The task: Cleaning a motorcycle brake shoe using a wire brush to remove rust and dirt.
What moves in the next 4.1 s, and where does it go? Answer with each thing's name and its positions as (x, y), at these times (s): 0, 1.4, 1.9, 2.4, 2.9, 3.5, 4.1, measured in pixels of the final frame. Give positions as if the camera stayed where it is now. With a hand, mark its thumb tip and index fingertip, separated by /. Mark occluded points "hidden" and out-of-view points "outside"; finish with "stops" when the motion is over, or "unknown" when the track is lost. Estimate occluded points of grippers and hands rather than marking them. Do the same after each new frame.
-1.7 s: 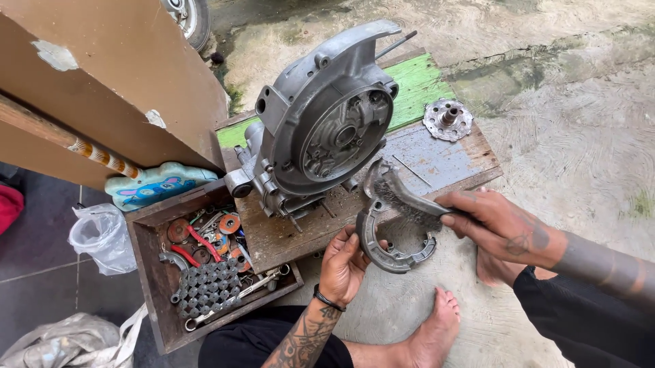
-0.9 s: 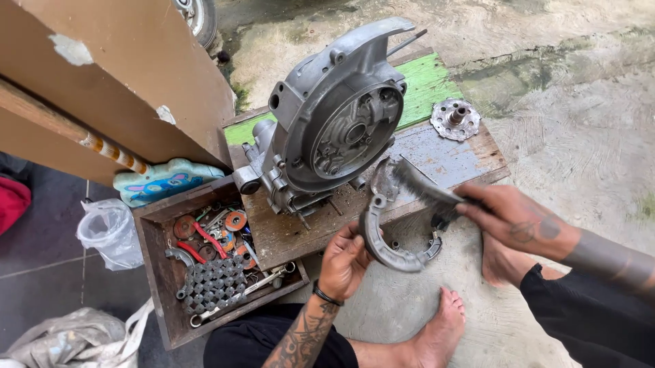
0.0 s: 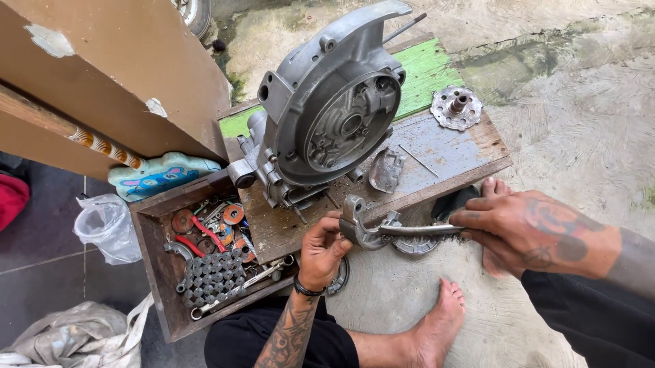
wire brush with red handle: (432, 231) (418, 230) (416, 229) (418, 234) (425, 234) (418, 237) (417, 249)
left hand: (350, 245)/(347, 231) (344, 243)/(340, 230) (348, 244)/(343, 231) (349, 246)/(344, 233) (335, 240)/(336, 223) (344, 241)/(342, 227) (342, 252)/(337, 237)
right hand: (475, 237)/(458, 228) (462, 235)/(445, 212) (459, 233)/(444, 214) (457, 240)/(443, 229) (470, 243)/(452, 226) (462, 242)/(446, 224) (451, 262)/(439, 248)

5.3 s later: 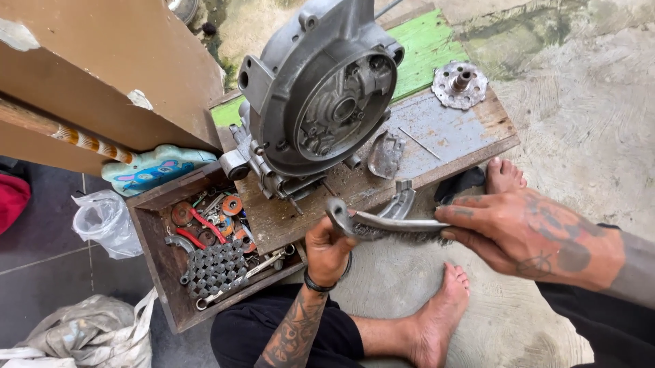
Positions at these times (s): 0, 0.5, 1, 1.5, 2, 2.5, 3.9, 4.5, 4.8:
curved metal brake shoe: (366, 231) (373, 231) (366, 233) (361, 260) (360, 259) (374, 251) (370, 226) (364, 222) (368, 235)
wire brush with red handle: (414, 226) (422, 229) (423, 230) (495, 194) (500, 175) (500, 182) (454, 197) (456, 199) (453, 212)
left hand: (354, 242)/(349, 223) (361, 240)/(357, 229) (347, 242)/(346, 225) (337, 238)/(350, 231) (343, 232)/(357, 215) (346, 241)/(353, 218) (353, 232)/(353, 214) (338, 225)/(333, 202) (347, 233)/(349, 223)
right hand: (454, 236)/(444, 221) (462, 241)/(448, 221) (464, 238)/(448, 222) (540, 207)/(520, 193) (539, 183)/(514, 167) (540, 193)/(512, 178) (499, 205)/(475, 189) (490, 207)/(473, 195) (488, 217)/(475, 205)

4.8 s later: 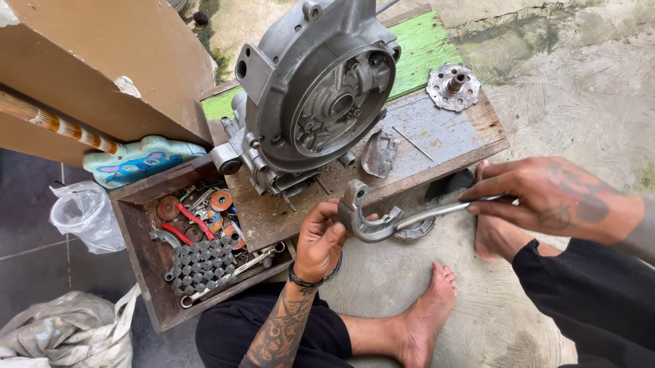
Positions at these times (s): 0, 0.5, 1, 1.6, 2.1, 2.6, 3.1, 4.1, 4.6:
curved metal brake shoe: (363, 230) (362, 227) (359, 228) (359, 220) (361, 223) (356, 222) (367, 195) (369, 246) (382, 255)
wire brush with red handle: (447, 209) (422, 227) (416, 226) (422, 219) (427, 222) (458, 178) (470, 171) (466, 164) (435, 195)
left hand: (343, 228)/(345, 217) (346, 233)/(349, 220) (343, 226)/(345, 213) (344, 227)/(342, 209) (348, 229)/(345, 213) (334, 226)/(333, 210) (358, 204)/(358, 197) (342, 248)/(340, 226) (347, 254)/(350, 233)
right hand: (482, 214)/(469, 203) (468, 227)/(450, 217) (459, 227)/(449, 222) (466, 219)/(457, 213) (462, 226)/(464, 225) (489, 185)/(486, 173) (513, 171)/(510, 167) (497, 175)/(477, 172) (459, 223)/(439, 197)

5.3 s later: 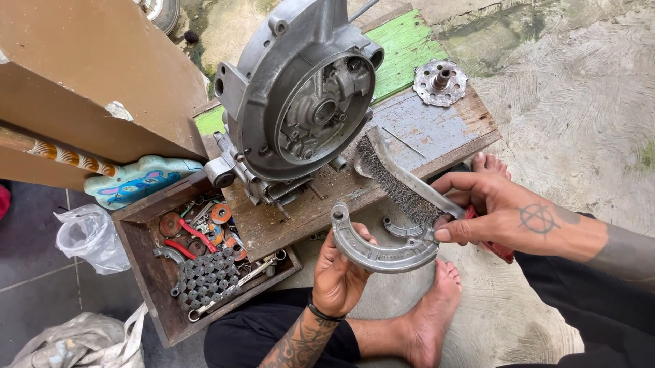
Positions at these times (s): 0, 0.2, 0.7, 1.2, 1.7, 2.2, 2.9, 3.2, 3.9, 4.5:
curved metal brake shoe: (379, 260) (385, 242) (371, 221) (338, 215) (335, 214) (360, 213) (340, 208) (353, 217) (341, 219) (348, 220)
wire brush with red handle: (422, 193) (429, 178) (423, 187) (432, 167) (443, 155) (431, 175) (447, 174) (415, 193) (430, 182) (439, 180)
left hand: (348, 256)/(348, 225) (357, 247)/(356, 214) (351, 228)/(343, 202) (326, 224)/(313, 202) (321, 224)/(310, 201) (341, 220)/(334, 197) (323, 213)/(316, 189) (337, 223)/(327, 196) (326, 226)/(315, 201) (338, 232)/(322, 203)
right hand: (443, 236)/(420, 208) (446, 226)/(427, 194) (472, 201)/(441, 175) (485, 181)/(451, 154) (482, 175)/(462, 151) (471, 184)/(454, 163) (479, 184)/(470, 168) (453, 198)/(435, 180) (471, 189)/(446, 164) (478, 177)/(457, 163)

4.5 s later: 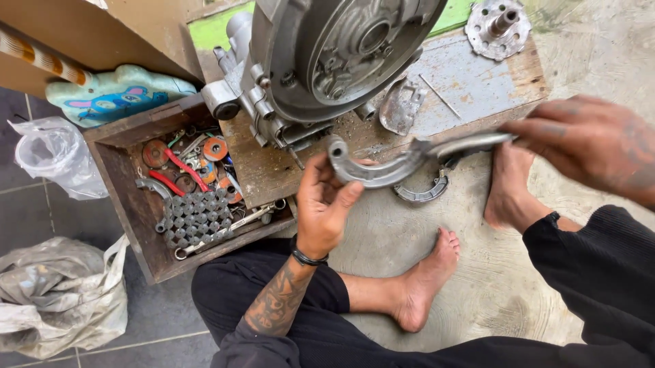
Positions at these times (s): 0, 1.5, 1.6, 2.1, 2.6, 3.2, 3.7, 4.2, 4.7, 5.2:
curved metal brake shoe: (375, 176) (366, 167) (365, 164) (350, 163) (356, 167) (361, 170) (362, 173) (375, 182) (369, 193) (365, 187)
wire brush with red handle: (479, 142) (450, 161) (461, 143) (502, 102) (455, 154) (512, 91) (463, 144) (478, 142) (510, 118) (497, 136)
left hand: (361, 189)/(345, 151) (348, 172)/(338, 139) (348, 172)/(337, 139) (325, 169)/(318, 140) (333, 170)/(326, 139) (336, 175)/(329, 140) (338, 177)/(335, 146) (353, 188)/(345, 152) (348, 227)/(327, 196) (351, 221)/(328, 191)
right hand: (529, 145)/(508, 124) (504, 158)/(487, 139) (517, 136)/(498, 123) (560, 108)/(548, 85) (516, 144)/(503, 130) (573, 95)/(562, 77) (523, 140)/(509, 123) (542, 142)/(517, 120) (567, 126)/(557, 103) (567, 143)/(552, 113)

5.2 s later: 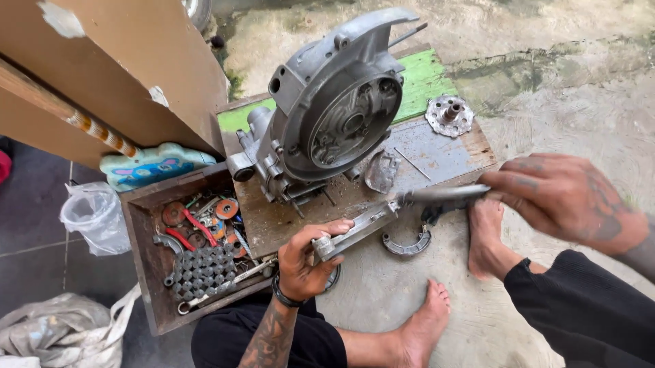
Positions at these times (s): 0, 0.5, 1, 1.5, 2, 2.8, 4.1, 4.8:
curved metal brake shoe: (356, 231) (356, 241) (354, 236) (375, 279) outside outside (531, 275) (414, 211)
wire brush with red handle: (453, 193) (451, 198) (450, 200) (512, 144) (548, 246) (542, 255) (539, 197) (559, 181)
left hand: (346, 260)/(327, 234) (340, 270)/(324, 242) (340, 267)/(325, 235) (371, 326)/(370, 330) outside outside/(520, 359) (538, 294)/(552, 260) (406, 226)/(415, 192)
right hand: (502, 196)/(487, 176) (494, 199)/(479, 181) (490, 206)/(475, 184) (535, 177)/(517, 158) (570, 308)/(535, 260) (560, 322)/(530, 273) (569, 233)/(538, 205) (616, 190)/(600, 167)

